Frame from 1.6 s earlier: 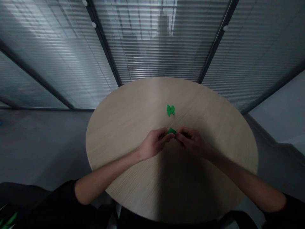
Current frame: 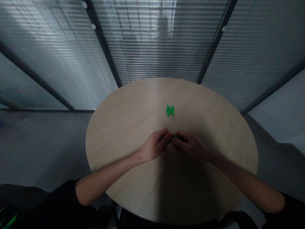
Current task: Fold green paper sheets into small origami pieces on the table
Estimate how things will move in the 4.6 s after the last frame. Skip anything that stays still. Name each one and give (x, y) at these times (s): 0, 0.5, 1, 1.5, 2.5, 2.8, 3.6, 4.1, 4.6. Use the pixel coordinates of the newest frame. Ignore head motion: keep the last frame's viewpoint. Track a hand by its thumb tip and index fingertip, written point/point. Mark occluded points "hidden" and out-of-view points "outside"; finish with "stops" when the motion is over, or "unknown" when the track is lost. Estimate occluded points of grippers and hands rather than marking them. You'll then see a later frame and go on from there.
left hand: (172, 133)/(167, 143) (174, 135)/(171, 144) (173, 134)/(169, 144) (172, 131)/(169, 143) (175, 139)/(172, 131) (177, 139)/(174, 133) (172, 132)/(173, 128) (174, 138)/(173, 131) (173, 135)/(171, 132)
right hand: (171, 139)/(174, 146) (176, 132)/(179, 143) (176, 130)/(179, 141) (176, 132)/(179, 141) (175, 134)/(176, 137) (175, 135)/(176, 135) (180, 129)/(179, 128) (178, 132)/(175, 130) (176, 138)/(174, 131)

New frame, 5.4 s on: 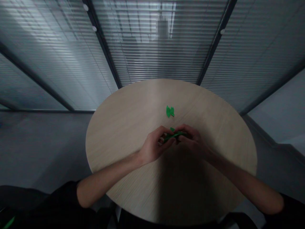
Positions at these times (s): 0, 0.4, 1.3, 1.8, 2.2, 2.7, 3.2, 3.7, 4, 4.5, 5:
left hand: (173, 139)/(172, 135) (173, 139)/(172, 132) (174, 142)/(174, 128) (173, 145)/(175, 128) (171, 142)/(174, 130) (169, 139)/(170, 133) (169, 136)/(170, 132) (169, 136)/(171, 134) (171, 137)/(170, 135) stops

